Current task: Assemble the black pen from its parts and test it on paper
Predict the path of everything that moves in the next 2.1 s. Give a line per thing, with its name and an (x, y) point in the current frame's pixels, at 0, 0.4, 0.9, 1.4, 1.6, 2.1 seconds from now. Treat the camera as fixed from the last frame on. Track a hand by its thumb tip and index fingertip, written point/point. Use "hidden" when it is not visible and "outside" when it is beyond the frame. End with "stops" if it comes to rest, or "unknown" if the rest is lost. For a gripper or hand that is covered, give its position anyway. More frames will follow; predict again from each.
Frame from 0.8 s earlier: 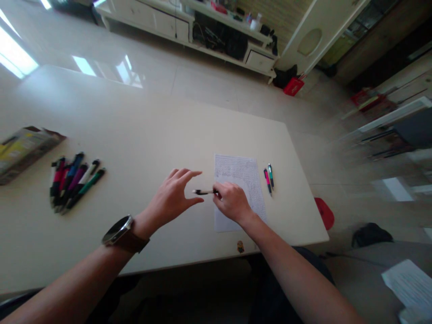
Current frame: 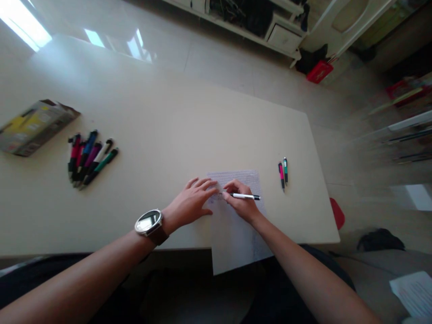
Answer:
white and black pen: (242, 195) (237, 205) (234, 204) (256, 169) (262, 171) (274, 175)
left hand: (212, 211)/(221, 192) (212, 211)/(220, 189) (212, 210)/(220, 189) (206, 205)/(213, 179) (205, 204)/(212, 175) (203, 198)/(211, 176)
right hand: (223, 194)/(224, 195) (219, 203)/(223, 206) (219, 203)/(223, 206) (251, 168)/(257, 157) (261, 169)/(261, 157) (276, 179)/(271, 165)

